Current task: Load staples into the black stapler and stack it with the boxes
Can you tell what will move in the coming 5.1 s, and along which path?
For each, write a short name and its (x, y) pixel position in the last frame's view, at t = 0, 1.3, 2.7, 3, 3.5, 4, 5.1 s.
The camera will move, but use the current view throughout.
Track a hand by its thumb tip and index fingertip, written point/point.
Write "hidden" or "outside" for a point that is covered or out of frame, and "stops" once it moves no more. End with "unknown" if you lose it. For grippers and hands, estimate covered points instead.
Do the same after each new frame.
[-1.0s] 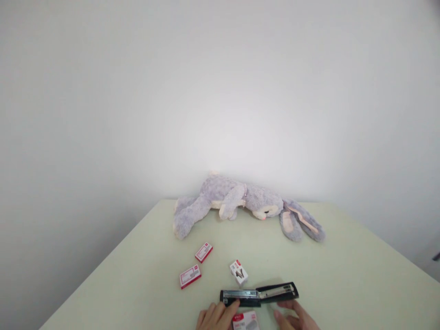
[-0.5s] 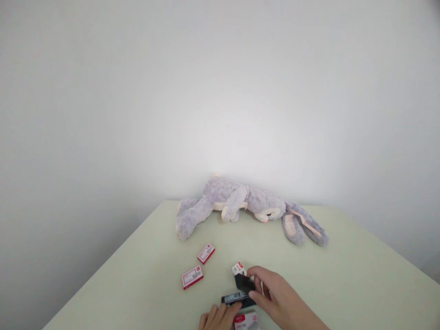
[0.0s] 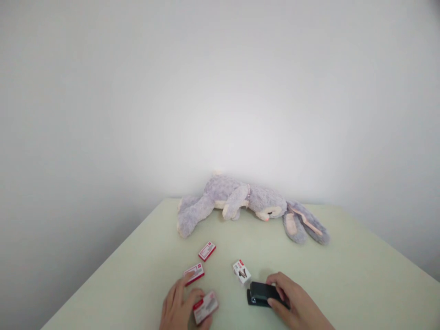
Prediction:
black stapler: (267, 295) (239, 295) (171, 279) stops
red-bordered staple box: (207, 250) (219, 268) (158, 261) stops
small white box with black picture: (241, 271) (231, 270) (166, 261) stops
right hand: (275, 303)/(268, 292) (243, 291)/(239, 284) (257, 300)/(259, 276) stops

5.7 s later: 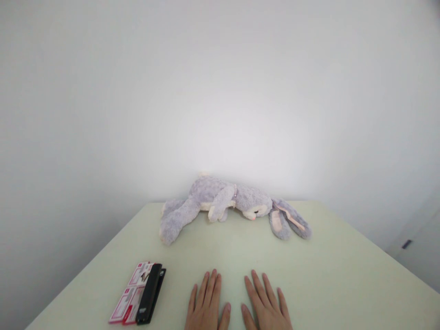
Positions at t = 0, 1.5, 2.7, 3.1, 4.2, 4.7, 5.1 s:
black stapler: (151, 293) (151, 293) (234, 269) (244, 267) stops
red and white staple box with gray picture: (133, 305) (133, 305) (133, 305) (133, 305) (240, 310) (249, 307) (235, 309)
right hand: (245, 304)/(246, 278) (186, 315)/(197, 271) (224, 272)/(220, 259) (262, 246)/(259, 240) (244, 305)/(256, 315) (260, 301)/(259, 299) (247, 308)/(242, 312)

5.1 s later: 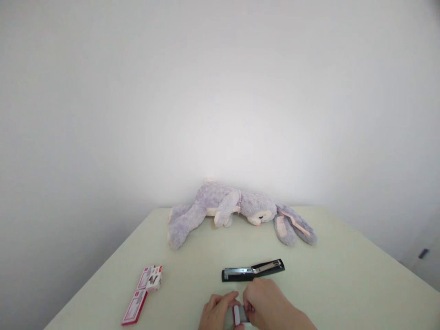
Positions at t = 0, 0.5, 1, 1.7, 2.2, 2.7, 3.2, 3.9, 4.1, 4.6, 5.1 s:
black stapler: (250, 272) (250, 272) (250, 272) (255, 292) (255, 292) (258, 293) (244, 292) (263, 292) (252, 299) stops
red and white staple box with gray picture: (242, 314) (258, 314) (253, 318) (251, 318) (251, 318) (251, 318) (251, 318) (228, 309) (240, 311) stops
red-bordered staple box: (135, 307) (135, 307) (135, 307) (135, 307) (135, 307) (135, 307) (135, 307) (135, 307) (135, 307) (138, 305) (176, 323)
right hand: (254, 312)/(249, 316) (276, 316)/(268, 303) (261, 323)/(249, 306) (248, 294)/(242, 295) (250, 293)/(246, 287) (273, 298)/(274, 309) (249, 303)/(250, 292) (257, 284)/(256, 280) (249, 291)/(248, 284) stops

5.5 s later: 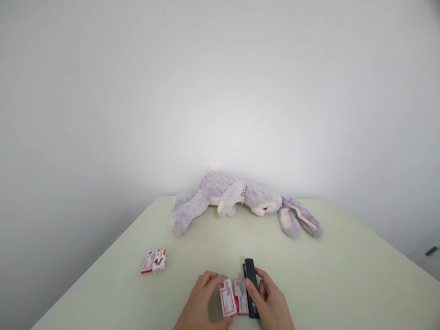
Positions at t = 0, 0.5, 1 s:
red-bordered staple box: (228, 298) (242, 298) (243, 298)
red-bordered staple box: (148, 261) (148, 261) (150, 271)
left hand: (223, 321)/(230, 282) (241, 311)/(239, 273) (151, 278)/(154, 258)

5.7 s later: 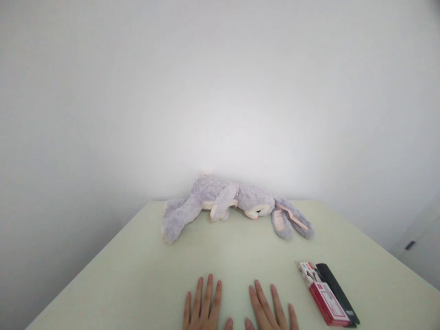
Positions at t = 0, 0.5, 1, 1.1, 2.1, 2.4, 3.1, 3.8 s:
black stapler: (338, 292) (338, 292) (338, 292) (338, 292) (338, 292) (338, 292) (338, 292) (285, 299)
red-bordered staple box: (331, 303) (331, 303) (331, 303) (331, 303) (331, 303) (331, 303) (331, 303) (272, 303)
small white box with black picture: (309, 272) (309, 272) (309, 272) (309, 272) (309, 272) (309, 272) (309, 272) (266, 277)
left hand: (221, 316)/(220, 285) (222, 317)/(220, 285) (222, 319)/(220, 284) (222, 318)/(220, 285) (223, 318)/(221, 284) (222, 319)/(221, 285) (232, 305)/(238, 301) (276, 295)/(266, 281)

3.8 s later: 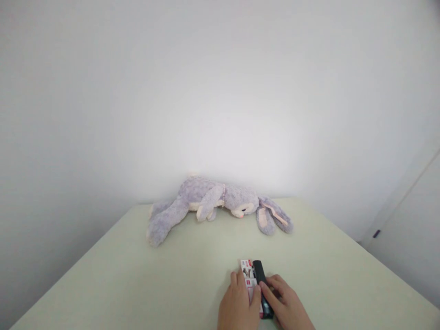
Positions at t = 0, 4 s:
black stapler: (263, 288) (229, 290)
red-bordered staple box: (252, 293) (153, 307)
small white box with black picture: (247, 270) (203, 268)
left hand: (255, 285)/(247, 273) outside/(205, 309)
right hand: (262, 283)/(257, 288) (210, 298)/(209, 298)

